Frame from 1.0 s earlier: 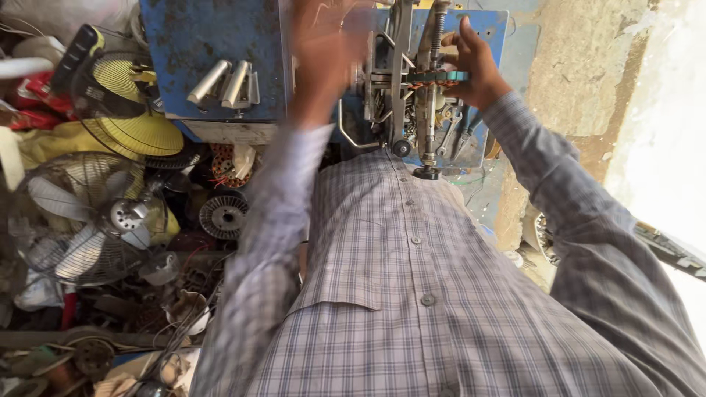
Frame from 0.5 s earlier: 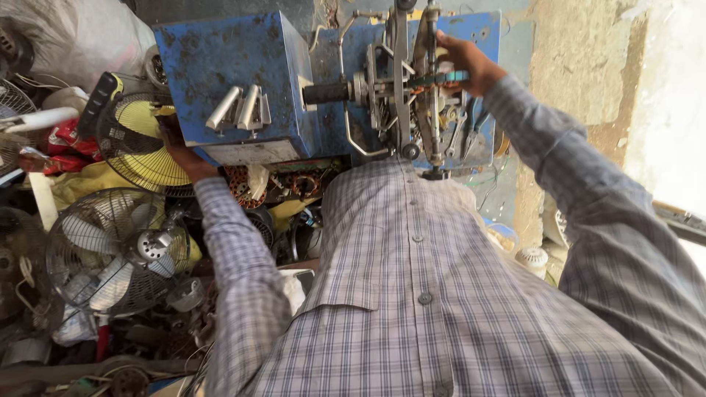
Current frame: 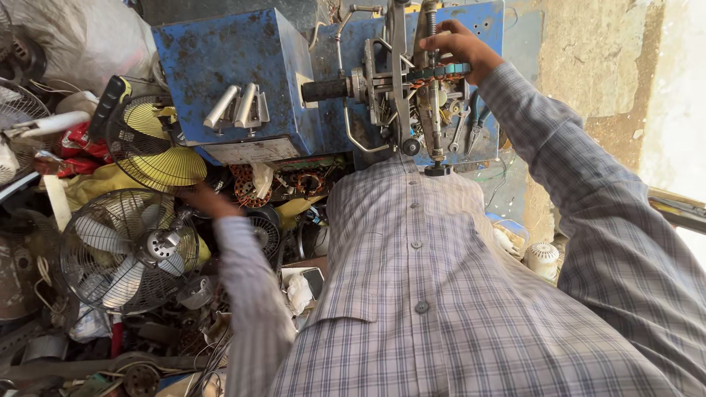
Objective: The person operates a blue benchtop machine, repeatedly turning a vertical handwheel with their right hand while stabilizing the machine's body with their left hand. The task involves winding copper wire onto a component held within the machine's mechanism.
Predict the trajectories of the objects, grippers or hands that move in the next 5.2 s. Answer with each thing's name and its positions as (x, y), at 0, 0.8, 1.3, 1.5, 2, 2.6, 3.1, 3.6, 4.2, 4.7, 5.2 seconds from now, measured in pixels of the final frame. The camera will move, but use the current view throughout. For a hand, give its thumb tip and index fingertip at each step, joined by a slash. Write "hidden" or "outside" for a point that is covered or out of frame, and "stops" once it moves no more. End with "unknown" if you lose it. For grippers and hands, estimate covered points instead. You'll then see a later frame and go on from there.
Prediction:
left hand: (194, 176)/(183, 194) (335, 154)/(341, 151) (338, 143)/(345, 142) (336, 146)/(343, 146) (331, 149)/(339, 150) (317, 160)/(326, 160) (165, 141)/(163, 132) (179, 107)/(185, 103) (173, 101)/(181, 98) (191, 110)/(191, 118) (182, 107)/(189, 107)
right hand: (426, 50)/(434, 29) (418, 51)/(422, 29) (420, 52)/(424, 31) (421, 52)/(426, 29) (422, 53)/(427, 30) (421, 55)/(426, 32) (423, 52)/(429, 28) (422, 46)/(429, 24) (422, 34)/(427, 12) (423, 51)/(427, 34) (425, 49)/(429, 31)

